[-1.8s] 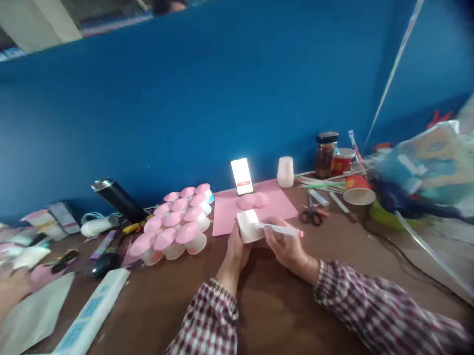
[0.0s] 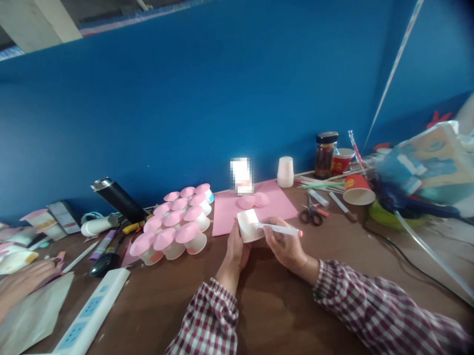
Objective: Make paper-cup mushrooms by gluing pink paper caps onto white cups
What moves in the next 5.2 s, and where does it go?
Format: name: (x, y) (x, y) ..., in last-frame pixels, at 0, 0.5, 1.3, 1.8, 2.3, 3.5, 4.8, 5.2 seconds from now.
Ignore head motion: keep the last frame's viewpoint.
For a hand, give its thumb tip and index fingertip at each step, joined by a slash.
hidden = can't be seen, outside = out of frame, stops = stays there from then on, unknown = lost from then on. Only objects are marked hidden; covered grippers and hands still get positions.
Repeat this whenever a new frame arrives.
white paper cup: (250, 226) (250, 226) (248, 225) (244, 222) (239, 220) (245, 215) (241, 218) (240, 216)
white marker with pink end: (280, 229) (280, 229) (280, 228) (279, 226) (270, 232) (270, 229) (269, 231) (275, 228)
left hand: (239, 217)/(253, 218) (237, 217)/(254, 217) (237, 216)/(254, 217) (234, 215)/(249, 215) (229, 215)/(244, 212) stops
right hand: (265, 228)/(261, 225) (265, 228)/(261, 226) (265, 226)/(262, 226) (268, 220)/(264, 214) (258, 232)/(256, 219) (261, 227)/(257, 213) (261, 231)/(257, 216) (264, 223)/(260, 217)

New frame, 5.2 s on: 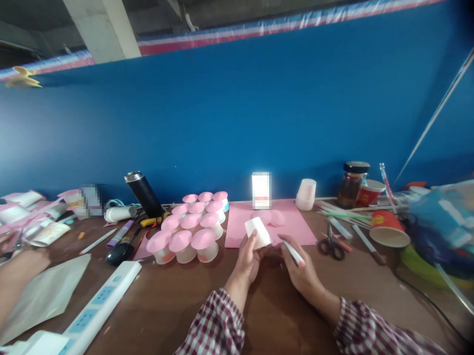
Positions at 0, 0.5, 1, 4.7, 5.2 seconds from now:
white paper cup: (258, 233) (263, 237) (268, 240) (271, 247) (270, 247)
white marker with pink end: (293, 253) (301, 264) (304, 259) (310, 254) (310, 253)
left hand: (256, 230)/(261, 230) (253, 227)/(266, 232) (258, 229)/(271, 236) (260, 232)/(273, 240) unknown
right hand: (283, 246)/(278, 237) (285, 257)/(282, 250) (287, 255)/(285, 251) (293, 249)/(292, 250) (294, 248)/(291, 248)

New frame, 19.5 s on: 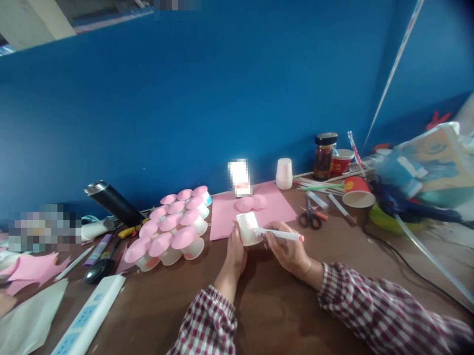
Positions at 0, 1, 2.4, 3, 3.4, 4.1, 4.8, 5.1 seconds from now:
white marker with pink end: (281, 234) (281, 234) (280, 238) (279, 237) (279, 237) (278, 237) (280, 232) (271, 234)
right hand: (266, 235)/(264, 232) (266, 235)/(264, 233) (265, 236)/(262, 234) (265, 235)/(262, 232) (266, 234)/(262, 232) (265, 234)/(262, 232) (271, 227)/(265, 221) (260, 234)/(259, 222)

